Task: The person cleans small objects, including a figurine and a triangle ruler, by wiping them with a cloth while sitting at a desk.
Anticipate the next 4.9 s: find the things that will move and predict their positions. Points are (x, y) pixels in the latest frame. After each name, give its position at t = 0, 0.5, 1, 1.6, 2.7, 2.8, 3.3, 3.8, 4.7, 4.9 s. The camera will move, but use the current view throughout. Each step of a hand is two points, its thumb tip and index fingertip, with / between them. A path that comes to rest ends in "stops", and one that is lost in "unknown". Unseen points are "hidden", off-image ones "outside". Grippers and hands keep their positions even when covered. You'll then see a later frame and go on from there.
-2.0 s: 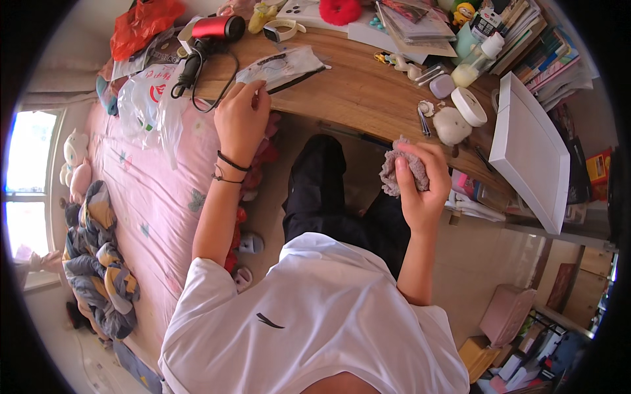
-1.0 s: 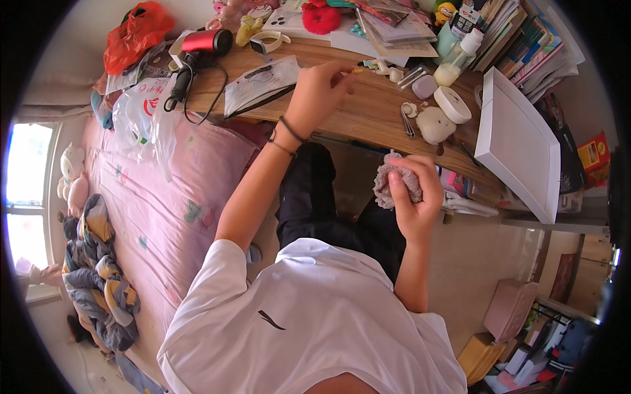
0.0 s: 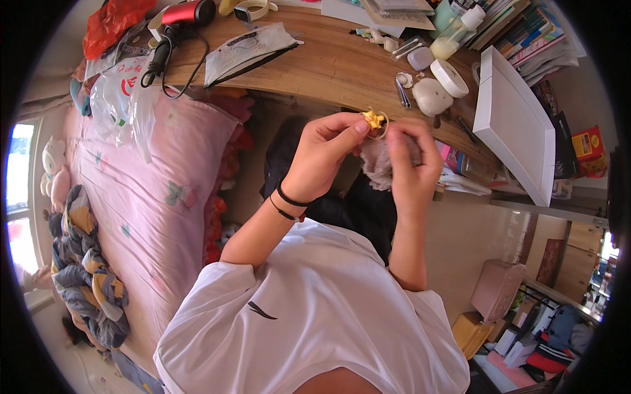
gray-pink cloth: (385, 160) (387, 158) (388, 157) (392, 162) (395, 172) (398, 173) (412, 164) (402, 168) (400, 182) (397, 180)
hair tie with yellow figurine: (374, 121) (374, 133) (375, 140) (375, 138) (376, 151) (376, 155) (378, 155) (381, 168) (374, 158) (376, 156)
left hand: (361, 123)/(373, 119) (366, 147)/(373, 143) (365, 147)/(368, 149) (367, 152)/(366, 154) (367, 164)/(372, 164) (368, 167)/(375, 166) (367, 162)/(369, 163) (373, 179)/(372, 178) (364, 161)/(367, 161) (368, 166)/(369, 160)
right hand: (391, 130)/(393, 126) (373, 140)/(386, 121) (373, 147)/(389, 123) (377, 148)/(383, 127) (374, 161)/(379, 137) (379, 154)/(383, 135) (408, 143)/(412, 124) (393, 140)/(388, 127) (378, 178)/(383, 154) (373, 165)/(380, 147)

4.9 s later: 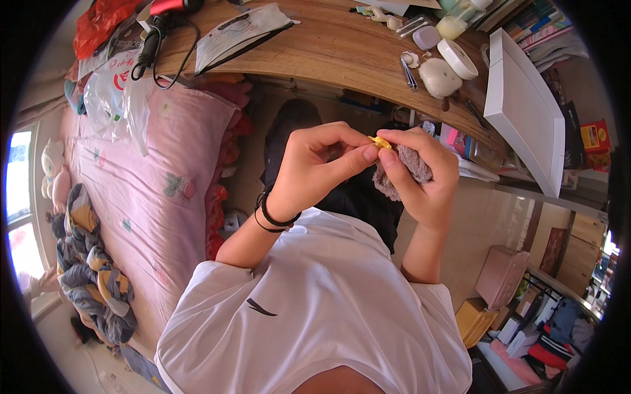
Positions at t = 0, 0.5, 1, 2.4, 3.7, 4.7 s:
gray-pink cloth: (404, 167) (398, 167) (395, 141) (387, 138) (404, 159) (420, 119)
hair tie with yellow figurine: (381, 143) (379, 136) (367, 154) hidden hidden hidden
light blue hair clip with yellow bow: (364, 11) (364, 11) (364, 11) (364, 11) (362, 10) (386, 96)
left hand: (372, 152)/(373, 145) (370, 141)/(371, 130) (365, 154)/(363, 151) (238, 57)/(239, 45) (354, 11)/(355, 6) (374, 108)/(376, 78)
right hand: (377, 151)/(384, 131) (391, 135)/(396, 130) (383, 116)/(392, 104) (387, 108)/(388, 103) (403, 131)/(404, 125) (414, 114)/(440, 88)

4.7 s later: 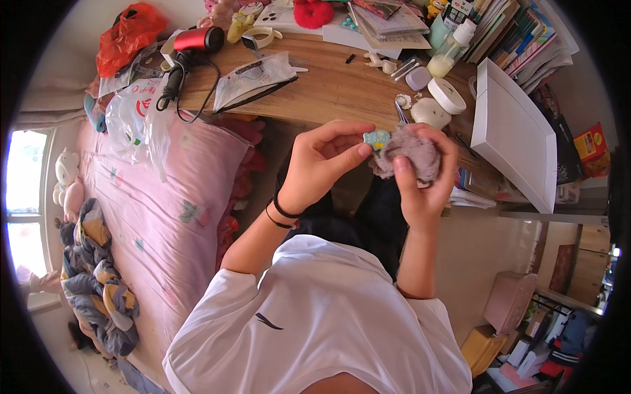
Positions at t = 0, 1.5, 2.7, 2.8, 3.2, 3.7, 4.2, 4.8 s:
gray-pink cloth: (407, 157) (386, 187) (427, 176) (446, 170) (390, 170) (413, 172) (377, 191) (392, 190)
light blue hair clip with yellow bow: (377, 139) hidden (362, 174) (366, 177) (371, 181) (368, 178) (366, 168) (357, 165)
left hand: (369, 149)/(371, 123) (362, 168)/(375, 168) (353, 158)/(370, 161) (356, 160)/(375, 166) (368, 159)/(387, 156) (356, 168)/(372, 166) (359, 169)/(370, 166) (346, 150)/(365, 148)
right hand: (402, 152)/(423, 128) (361, 174)/(374, 153) (448, 154)/(448, 133) (460, 154)/(461, 135) (402, 185)/(404, 145) (393, 174)/(413, 152) (365, 202)/(362, 179) (377, 191)/(390, 171)

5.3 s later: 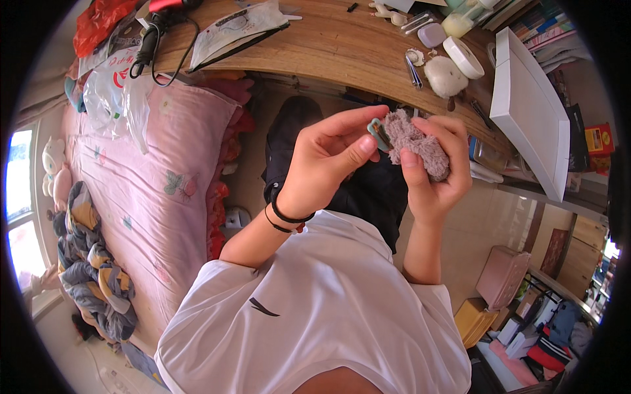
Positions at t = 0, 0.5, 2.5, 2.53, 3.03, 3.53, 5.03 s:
gray-pink cloth: (415, 145) (432, 151) (393, 135) (394, 136) (407, 138) (416, 146) (418, 127)
left hand: (372, 132)/(379, 103) (364, 136)/(374, 110) (225, 52)/(220, 46) (226, 51)/(221, 46) (219, 58)/(213, 41) (357, 20)/(358, 9) (387, 112)/(410, 110)
right hand: (397, 144)/(419, 120) (406, 160)/(420, 129) (375, 130)/(393, 115) (376, 131)/(394, 115) (391, 131)/(408, 117) (400, 138)/(416, 125) (398, 116)/(422, 93)

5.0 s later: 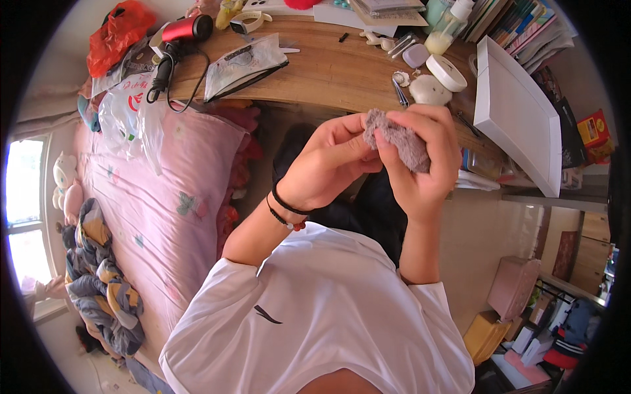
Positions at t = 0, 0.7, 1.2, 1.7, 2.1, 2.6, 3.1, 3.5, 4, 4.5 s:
gray-pink cloth: (397, 140) (395, 149) (411, 129) (403, 162) (397, 168) (405, 135) (412, 151) (419, 156) (418, 164) (409, 179)
tiny pale trinket: hidden hidden (381, 152) (363, 151) (356, 151) (348, 151) hidden hidden hidden hidden
left hand: (370, 130)/(392, 127) (369, 139)/(381, 138) (374, 142)/(382, 147) (369, 143)/(379, 153) (369, 155)/(376, 160) (345, 150)/(345, 148) (246, 85)/(241, 85) (237, 84)/(232, 84) (340, 53)/(342, 45) (342, 39)/(342, 35)
right hand: (380, 133)/(397, 111) (378, 142)/(391, 123) (390, 125)/(404, 110) (389, 151)/(405, 128) (381, 156)/(394, 134) (393, 128)/(400, 114) (408, 141)/(411, 130) (414, 147)/(417, 136) (412, 158)/(416, 145) (400, 173)/(405, 159)

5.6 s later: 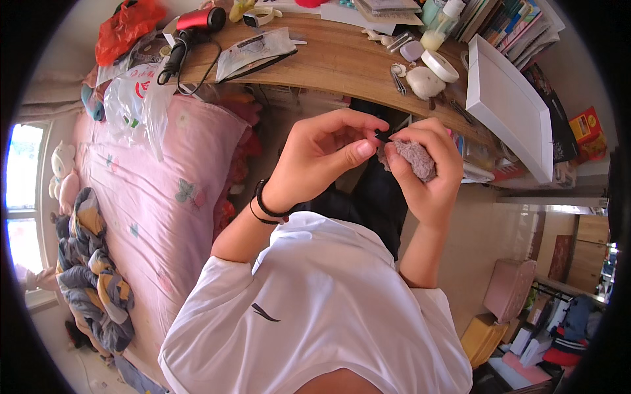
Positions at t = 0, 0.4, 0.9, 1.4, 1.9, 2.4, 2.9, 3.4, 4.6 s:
gray-pink cloth: (410, 160) (408, 169) (410, 142) (381, 141) (390, 127) (386, 140) (392, 136) (375, 168) (396, 130)
small black hair clip: (382, 136) (373, 151) (369, 150) (356, 119) (361, 122) (365, 125) (353, 120) (341, 115) (378, 131)
left hand: (373, 140)/(381, 126) (368, 145)/(373, 137) (363, 137)/(373, 133) (352, 117)/(354, 107) (365, 114)/(369, 106) (364, 122)/(366, 114) (370, 132)/(371, 126) (341, 111)/(345, 103) (372, 128)/(375, 124)
right hand: (389, 145)/(401, 134) (392, 158)/(399, 153) (385, 146)/(407, 116) (378, 144)/(374, 119) (383, 135)/(380, 112) (384, 144)/(381, 122) (387, 145)/(388, 126) (376, 166)/(368, 151) (389, 149)/(386, 133)

